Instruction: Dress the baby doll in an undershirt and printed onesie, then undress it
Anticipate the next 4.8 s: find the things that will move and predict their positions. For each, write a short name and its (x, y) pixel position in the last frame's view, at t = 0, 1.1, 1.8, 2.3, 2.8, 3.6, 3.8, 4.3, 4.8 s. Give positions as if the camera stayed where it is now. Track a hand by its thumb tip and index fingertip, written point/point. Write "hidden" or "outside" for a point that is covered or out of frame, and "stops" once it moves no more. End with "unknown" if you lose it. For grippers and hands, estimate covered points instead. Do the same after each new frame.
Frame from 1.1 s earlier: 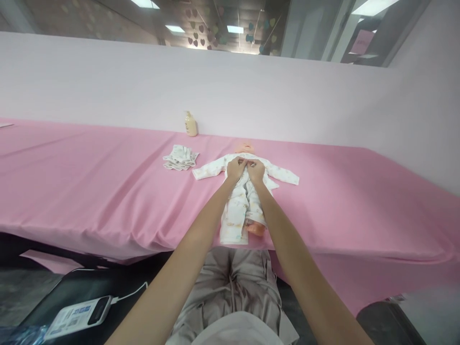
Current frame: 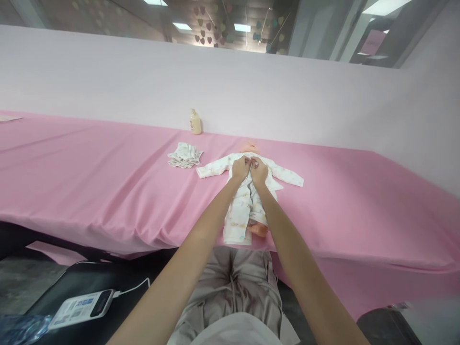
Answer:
left hand: (251, 160)/(251, 161) (247, 161)/(250, 160) (247, 162)/(247, 157) (245, 162)/(247, 157) (246, 162)/(246, 159) (247, 170)/(248, 166) stops
right hand: (255, 163)/(250, 158) (253, 163)/(250, 159) (252, 164)/(250, 161) (250, 162)/(249, 164) (251, 160)/(250, 163) (253, 166)/(251, 163) (254, 171)/(253, 168) (257, 168)/(253, 169) (253, 173)/(252, 174)

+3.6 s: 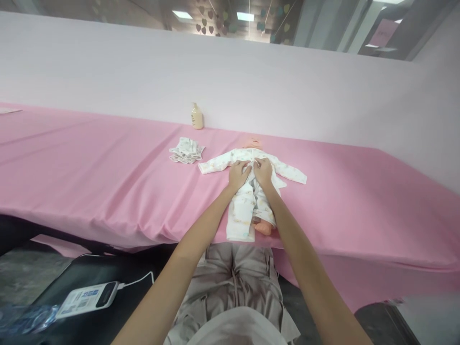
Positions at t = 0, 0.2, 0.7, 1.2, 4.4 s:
left hand: (249, 166)/(250, 163) (251, 165)/(253, 167) (255, 167)/(255, 166) (251, 167)/(253, 166) (288, 288)/(298, 282)
right hand: (256, 163)/(253, 160) (256, 168)/(256, 164) (260, 165)/(256, 166) (256, 170)/(255, 171) (261, 168)/(260, 168)

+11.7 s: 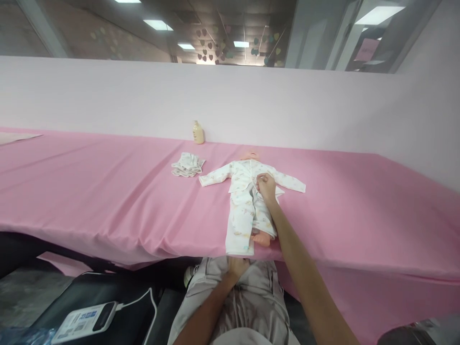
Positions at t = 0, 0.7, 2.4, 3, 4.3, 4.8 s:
right hand: (258, 179)/(257, 178) (258, 179)/(256, 179) (253, 162)/(250, 163) (254, 165)/(249, 167) (252, 171)/(250, 171) (253, 171)/(251, 173)

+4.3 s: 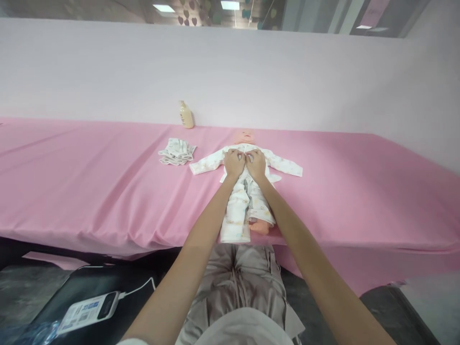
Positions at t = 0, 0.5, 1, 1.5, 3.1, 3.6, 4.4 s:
left hand: (243, 154)/(244, 156) (242, 155)/(246, 154) (243, 164)/(248, 159) (244, 167)/(245, 158) (202, 159)/(197, 154) (240, 163)/(233, 154) (240, 196)/(234, 187)
right hand: (248, 156)/(245, 156) (248, 156)/(246, 157) (246, 166)/(245, 159) (248, 165)/(248, 167) unknown

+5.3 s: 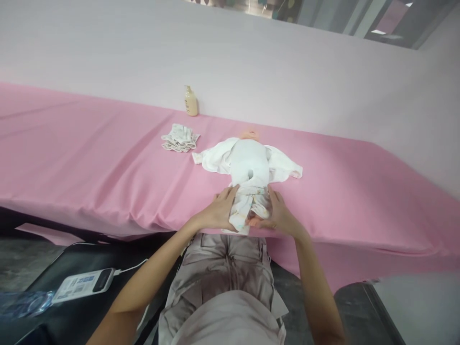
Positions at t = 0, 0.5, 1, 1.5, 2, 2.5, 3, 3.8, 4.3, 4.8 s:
white printed baby pants: (249, 204) (245, 222) (242, 224) (234, 321) (258, 266) (259, 236) (258, 241) (314, 216) (246, 263) (172, 151)
left hand: (240, 232)/(241, 186) (235, 223)/(238, 218) (235, 226)/(234, 206) outside/(210, 268) (208, 249)/(199, 253) (235, 209)/(223, 201) (243, 235)/(237, 215) (267, 279)/(267, 256) (233, 241)/(253, 248) (159, 145)/(160, 146)
right hand: (254, 225)/(266, 184) (258, 228)/(255, 224) (252, 230)/(248, 228) outside/(259, 319) (302, 257)/(323, 279) (278, 205)/(282, 210) (273, 229)/(278, 221) (350, 145)/(334, 143) (284, 291)/(245, 293) (291, 316)/(275, 286)

